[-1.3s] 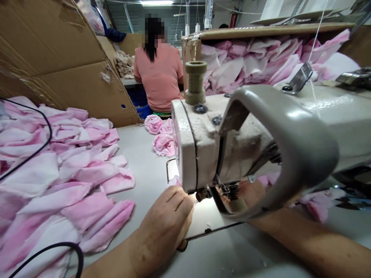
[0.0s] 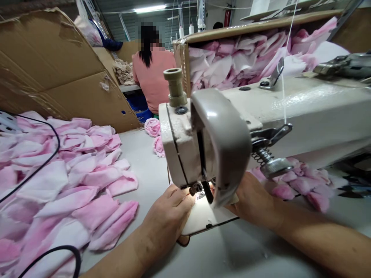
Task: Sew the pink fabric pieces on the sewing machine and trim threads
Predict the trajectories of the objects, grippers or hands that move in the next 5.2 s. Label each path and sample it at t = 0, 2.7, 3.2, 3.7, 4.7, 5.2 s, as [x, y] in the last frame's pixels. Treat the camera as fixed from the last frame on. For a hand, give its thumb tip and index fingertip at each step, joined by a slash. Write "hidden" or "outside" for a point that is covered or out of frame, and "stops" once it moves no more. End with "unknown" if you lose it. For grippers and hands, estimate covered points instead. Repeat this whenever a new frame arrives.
left hand: [192, 206]/[200, 201] [189, 215]/[201, 200] [190, 210]/[194, 209] [185, 204]/[197, 200] [198, 216]/[199, 208] [189, 213]/[194, 216]

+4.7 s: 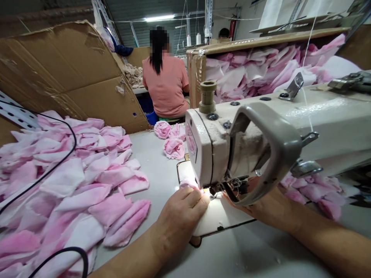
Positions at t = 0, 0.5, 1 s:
left hand: [211, 215]/[211, 208] [200, 213]/[206, 216] [199, 207]/[211, 202]
right hand: [231, 191]/[232, 198] [230, 194]/[238, 205] [232, 190]/[239, 201]

